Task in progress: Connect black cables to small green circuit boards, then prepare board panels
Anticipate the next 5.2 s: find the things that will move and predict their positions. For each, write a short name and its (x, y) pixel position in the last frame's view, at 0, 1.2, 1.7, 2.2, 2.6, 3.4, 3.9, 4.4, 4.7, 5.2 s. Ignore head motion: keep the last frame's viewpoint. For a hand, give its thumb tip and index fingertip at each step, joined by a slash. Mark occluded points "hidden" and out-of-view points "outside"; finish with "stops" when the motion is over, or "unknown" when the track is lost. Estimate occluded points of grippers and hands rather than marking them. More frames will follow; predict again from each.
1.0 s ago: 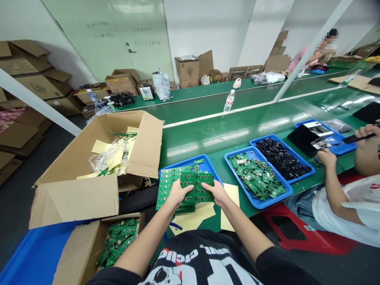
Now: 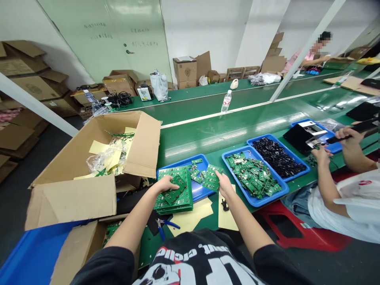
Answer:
green circuit board panel: (212, 178) (195, 177) (198, 176) (197, 177) (197, 177) (198, 178) (200, 176) (204, 177) hidden hidden
green circuit board panel section: (174, 190) hidden hidden hidden hidden hidden hidden hidden (177, 188) (178, 181)
left hand: (179, 187)/(175, 180) (199, 174)/(196, 174) (199, 174)/(196, 172) (201, 175)/(198, 172) (197, 178)/(196, 173) (198, 171)/(197, 173) (200, 170)/(199, 171) (204, 180)/(199, 171) (176, 194)/(170, 185) (171, 178)/(170, 175)
right hand: (215, 170)/(212, 171) (201, 172)/(202, 177) (204, 175)/(206, 178) (199, 171)/(197, 176) (199, 174)/(198, 178) (198, 174)/(197, 178) (199, 172)/(198, 174) (206, 177)/(208, 172) (193, 181)/(192, 178) (187, 174)/(189, 178)

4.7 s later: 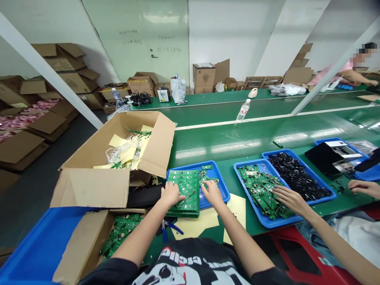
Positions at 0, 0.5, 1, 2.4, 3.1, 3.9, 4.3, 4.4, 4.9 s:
green circuit board panel section: (186, 191) (189, 184) (200, 182) (209, 187) (211, 188) hidden hidden hidden hidden
large green circuit board panel: (183, 190) (183, 190) (183, 190) (183, 190) (183, 190) (180, 194) (180, 197) (181, 198) (199, 187)
left hand: (185, 197)/(180, 186) (183, 179)/(182, 176) (207, 187)/(202, 183) (209, 179)/(203, 177) (212, 181)/(208, 181) (169, 202)/(168, 200) (170, 204)/(169, 201) (169, 198)/(167, 196) (193, 187)/(192, 181)
right hand: (203, 186)/(202, 182) (200, 179)/(200, 182) (207, 177)/(211, 185) (213, 179)/(214, 184) (212, 181)/(213, 184) (185, 178)/(188, 172) (191, 180)/(195, 175) (196, 183)/(200, 178) (214, 180)/(209, 181)

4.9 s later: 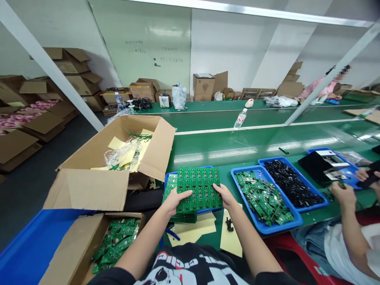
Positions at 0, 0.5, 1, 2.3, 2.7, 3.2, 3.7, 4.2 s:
large green circuit board panel: (199, 188) (204, 189) (212, 186) (215, 184) (219, 185) (209, 193) (221, 201) (216, 204)
green circuit board panel section: hidden hidden hidden hidden hidden (187, 195) (197, 199) (196, 199)
left hand: (192, 189)/(191, 184) (198, 193)/(195, 187) (205, 193)/(204, 186) (207, 181)/(198, 172) (207, 184)/(200, 166) (189, 193)/(191, 190) (193, 197)/(193, 192) (191, 185)/(190, 188)
right hand: (212, 184)/(208, 185) (213, 188)/(213, 185) (218, 186)/(219, 185) (222, 188)/(222, 186) (228, 184)/(226, 182) (207, 190)/(206, 186) (221, 194)/(220, 194) (215, 198)/(213, 196)

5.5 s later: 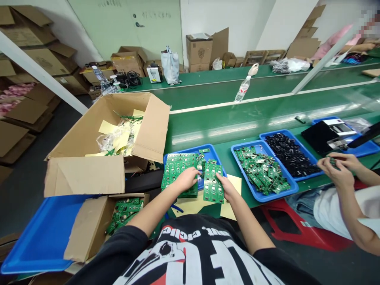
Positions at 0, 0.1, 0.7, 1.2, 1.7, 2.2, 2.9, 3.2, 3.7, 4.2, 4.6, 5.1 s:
large green circuit board panel: (213, 182) (215, 179) (207, 171) (203, 173) (204, 171) (215, 169) (234, 178) (240, 190) (224, 188) (225, 183) (240, 182) (239, 187)
green circuit board panel section: hidden hidden hidden hidden hidden (194, 163) (194, 171) (194, 173) (191, 172) (193, 170) (191, 175) (186, 177)
left hand: (197, 180)/(201, 176) (203, 177)/(205, 172) (201, 177)/(199, 176) (199, 175)/(191, 168) (197, 170)/(190, 166) (198, 165)/(194, 163) (187, 180)/(191, 184) (185, 182)/(189, 187) (190, 182)/(195, 186) (184, 179)/(190, 182) (177, 188)/(184, 190) (176, 188)/(180, 193)
right hand: (215, 174)/(212, 175) (219, 170)/(215, 170) (221, 167)/(218, 167) (210, 171)/(208, 168) (211, 169)/(211, 170) (217, 167)/(217, 168) (229, 181)/(225, 177) (239, 196)/(227, 184) (231, 188)/(209, 180) (230, 183)/(211, 168) (244, 184)/(239, 181) (246, 193)/(238, 190)

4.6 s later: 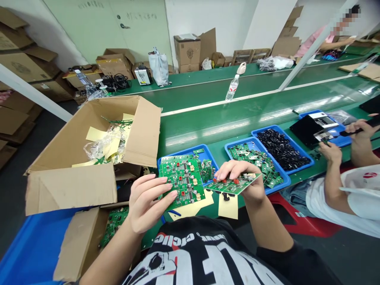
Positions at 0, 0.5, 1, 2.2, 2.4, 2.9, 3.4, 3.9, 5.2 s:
large green circuit board panel: (233, 184) (231, 190) (231, 191) (202, 168) (200, 177) (199, 175) (200, 176) (204, 168) hidden
right hand: (236, 186)/(231, 183) (238, 196)/(230, 193) (245, 188)/(249, 169) (208, 164)/(206, 165) (205, 170)/(204, 171) (204, 173)/(204, 173) (203, 167)/(201, 173) (207, 167)/(206, 172) (190, 174)/(190, 179)

